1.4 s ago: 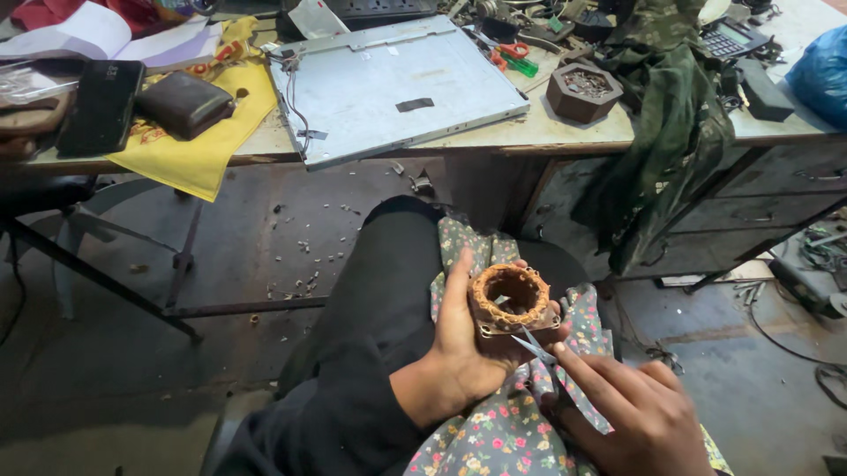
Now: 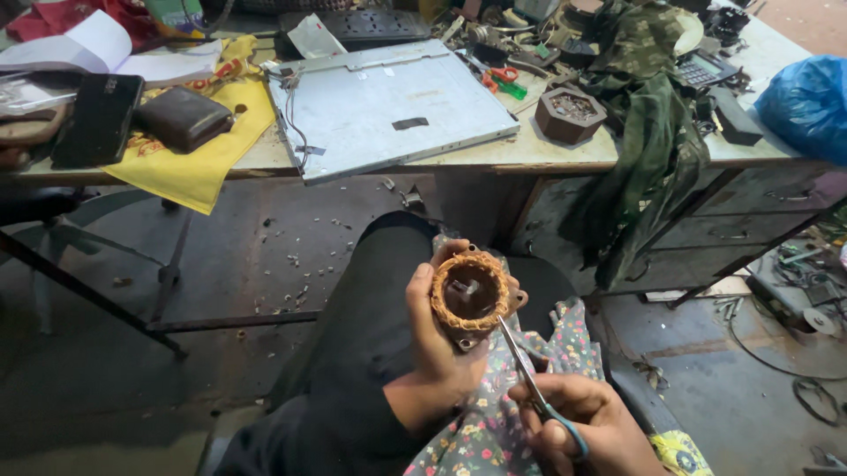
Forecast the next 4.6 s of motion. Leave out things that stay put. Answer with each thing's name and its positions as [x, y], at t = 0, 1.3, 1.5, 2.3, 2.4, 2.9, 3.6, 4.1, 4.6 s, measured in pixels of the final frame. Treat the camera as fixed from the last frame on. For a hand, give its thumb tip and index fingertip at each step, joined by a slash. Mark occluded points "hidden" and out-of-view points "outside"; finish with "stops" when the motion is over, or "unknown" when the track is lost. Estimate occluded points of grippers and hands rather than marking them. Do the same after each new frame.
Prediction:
copper-wound motor stator: [470, 296] [486, 269] [481, 266] [476, 259] [475, 259] [485, 266] [492, 269] [512, 275] [532, 283]
teal-handled scissors: [533, 387] [532, 342] [521, 337] [507, 327] [506, 325] [516, 339] [523, 342] [541, 330] [534, 327]
left hand: [421, 265]/[466, 245] [455, 224]/[493, 228] [453, 227]/[488, 231] [446, 220]/[483, 223] [445, 220]/[482, 223] [454, 229]/[489, 230] [462, 234]/[489, 227] [501, 239]/[522, 236] [519, 242]/[545, 248]
right hand: [553, 431]/[517, 394] [529, 361]/[527, 314] [516, 348]/[524, 305] [496, 353]/[504, 305] [501, 350]/[505, 307] [511, 356]/[511, 312] [517, 363]/[523, 317] [548, 363]/[540, 313] [550, 352]/[549, 315]

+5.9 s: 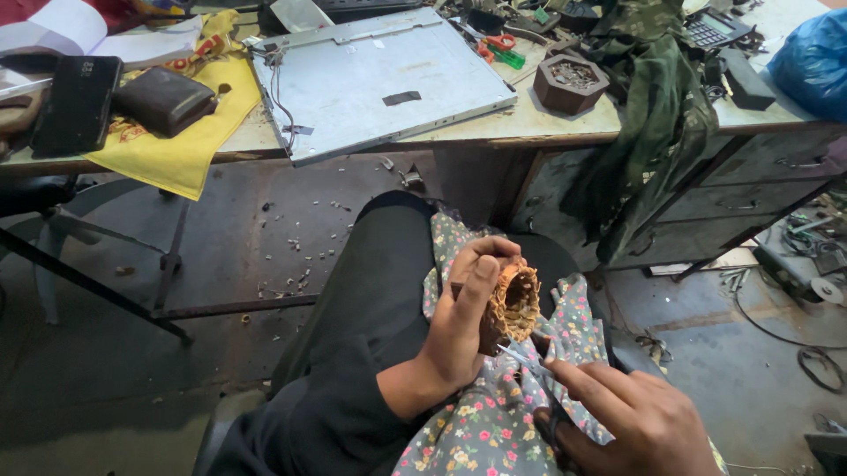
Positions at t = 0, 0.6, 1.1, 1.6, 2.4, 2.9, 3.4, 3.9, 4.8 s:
copper-wound motor stator: [508, 304] [507, 296] [499, 297] [501, 299] [483, 296] [486, 322] [490, 338] [483, 346] [477, 359]
teal-handled scissors: [541, 377] [529, 381] [527, 354] [524, 377] [547, 385] [545, 355] [580, 338] [573, 345] [557, 350]
left hand: [486, 258]/[511, 247] [459, 261]/[495, 254] [465, 264]/[487, 251] [467, 268]/[489, 252] [445, 245]/[483, 250] [461, 272]/[488, 269] [473, 290]/[498, 288] [467, 298]/[493, 295] [471, 310]/[498, 308]
right hand: [564, 420]/[555, 363] [536, 424]/[530, 367] [533, 387]/[532, 338] [533, 433]/[512, 383] [545, 434]/[518, 391] [556, 411]/[518, 368] [583, 382]/[542, 343] [606, 372]/[535, 345] [582, 381]/[523, 352]

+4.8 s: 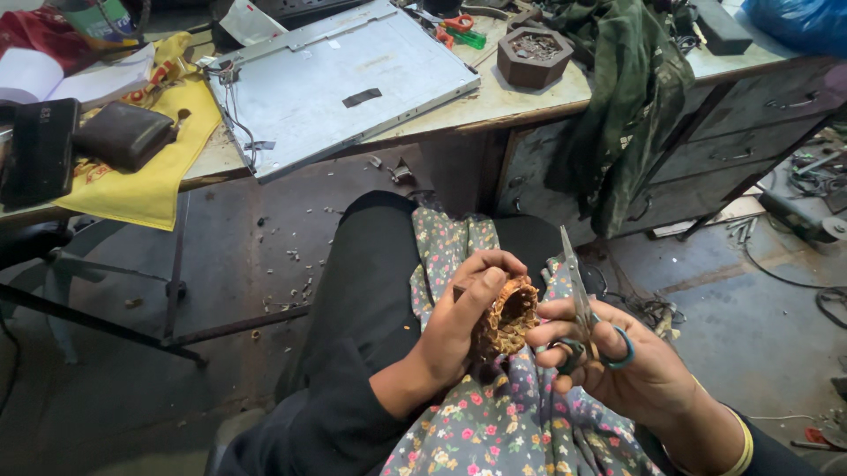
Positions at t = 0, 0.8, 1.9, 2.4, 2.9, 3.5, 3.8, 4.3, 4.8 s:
copper-wound motor stator: [506, 319] [508, 319] [517, 315] [493, 276] [494, 276] [453, 217] [382, 96] [433, 89] [337, 24]
teal-handled scissors: [581, 299] [587, 289] [589, 286] [566, 330] [548, 336] [570, 297] [565, 287] [548, 172] [456, 22]
left hand: [492, 272]/[517, 267] [497, 274]/[521, 269] [503, 266]/[528, 268] [458, 229]/[492, 231] [461, 228]/[495, 230] [420, 183]/[433, 173] [367, 61]/[360, 50] [406, 52]/[431, 54] outside/[347, 3]
right hand: [610, 324]/[547, 308] [615, 307]/[548, 301] [587, 323]/[555, 281] [551, 375]/[530, 326] [554, 358]/[534, 316] [575, 321]/[560, 284] [575, 291]/[556, 258] [536, 141]/[557, 103] outside

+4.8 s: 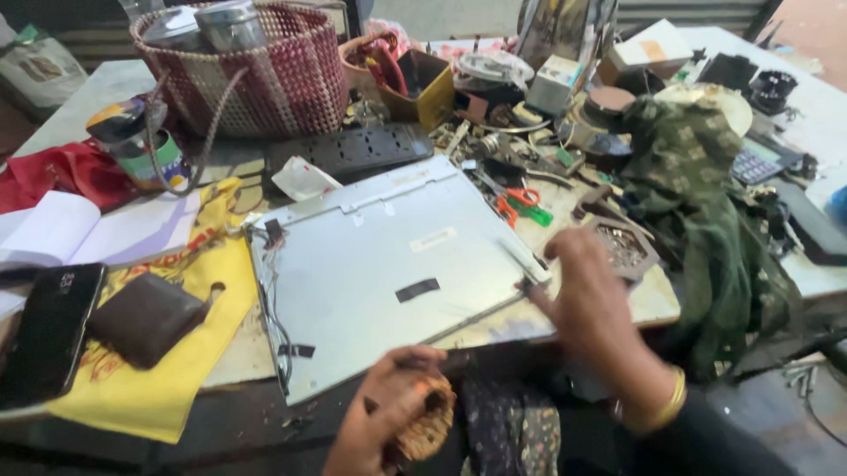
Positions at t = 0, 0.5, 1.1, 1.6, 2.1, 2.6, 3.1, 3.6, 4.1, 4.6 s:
copper-wound motor stator: [423, 420] [408, 426] [449, 451] [418, 435] hidden hidden hidden hidden outside outside
teal-handled scissors: [540, 280] [464, 357] [458, 379] [544, 259] [563, 237] stops
orange-handled scissors: [507, 196] [507, 196] [507, 196] [507, 196] [507, 196] [507, 196] [533, 214] [484, 461] outside outside
left hand: [418, 395]/[434, 354] [433, 424]/[452, 387] [446, 440]/[461, 417] [417, 413]/[421, 394] [399, 397]/[402, 381] [402, 401]/[402, 387] [403, 395]/[401, 382] outside outside outside
right hand: [528, 287]/[548, 253] [449, 364]/[446, 345] [464, 428]/[452, 395] [534, 248]/[527, 237] [568, 178]/[560, 159] [505, 202]/[514, 193] [506, 222]/[510, 217] outside outside outside

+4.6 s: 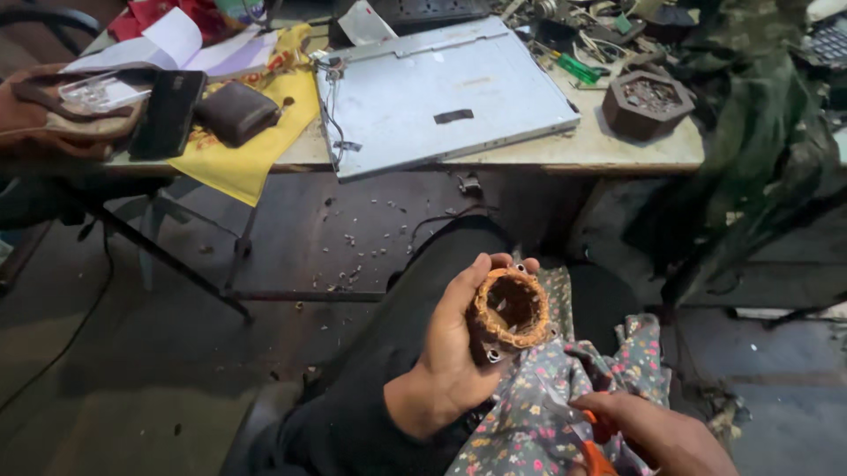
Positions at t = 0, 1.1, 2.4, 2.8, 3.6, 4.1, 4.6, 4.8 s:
copper-wound motor stator: [508, 315] [512, 346] [508, 342] [517, 355] [506, 344] [537, 364] [542, 384] [547, 388]
orange-handled scissors: [590, 430] [590, 441] [554, 428] [581, 429] [591, 432] [571, 438] [656, 460] [596, 428]
left hand: [481, 257]/[504, 263] [501, 293]/[516, 275] [452, 288]/[492, 289] [473, 295]/[507, 304] [513, 307]/[522, 281] [510, 298]/[548, 305] [528, 324]/[553, 317] [542, 342]/[559, 321]
right hand: [592, 460]/[583, 399] outside/[617, 413] [560, 465]/[565, 401] [578, 453]/[597, 402] [606, 458]/[610, 401] outside/[583, 415] [591, 466]/[623, 421] [564, 432]/[585, 388]

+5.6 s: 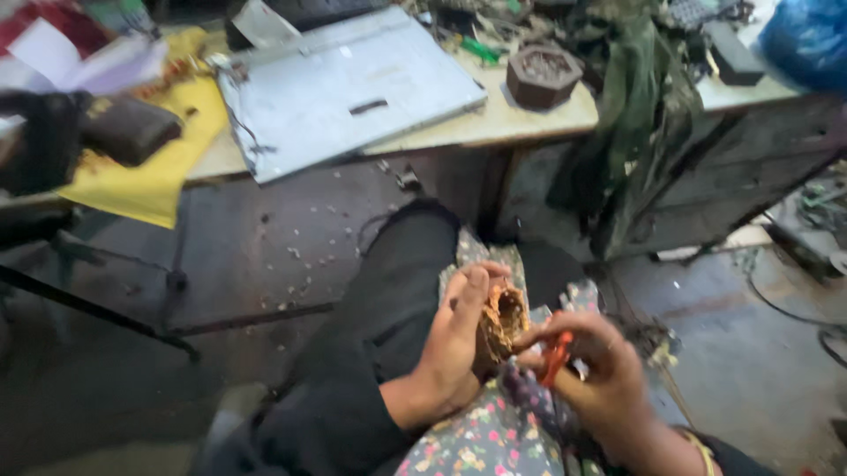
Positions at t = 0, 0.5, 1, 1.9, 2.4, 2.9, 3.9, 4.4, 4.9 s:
copper-wound motor stator: [503, 325] [497, 325] [535, 384] [489, 343] [484, 344] [489, 351] [487, 339] stops
orange-handled scissors: [559, 354] [542, 354] [574, 329] [514, 307] stops
left hand: [471, 273]/[500, 272] [476, 280]/[497, 274] [559, 419]/[588, 381] [464, 287]/[499, 275] [465, 292]/[492, 275] [476, 294]/[501, 277] [470, 290]/[493, 273] [460, 284]/[490, 274] [461, 288]/[492, 275]
right hand: [538, 366]/[551, 326] [518, 363]/[526, 333] [552, 368]/[573, 295] [506, 398]/[500, 376] [506, 387]/[495, 358] [499, 398]/[502, 367] [498, 379]/[502, 365] [529, 373]/[527, 369] [506, 386]/[494, 360]

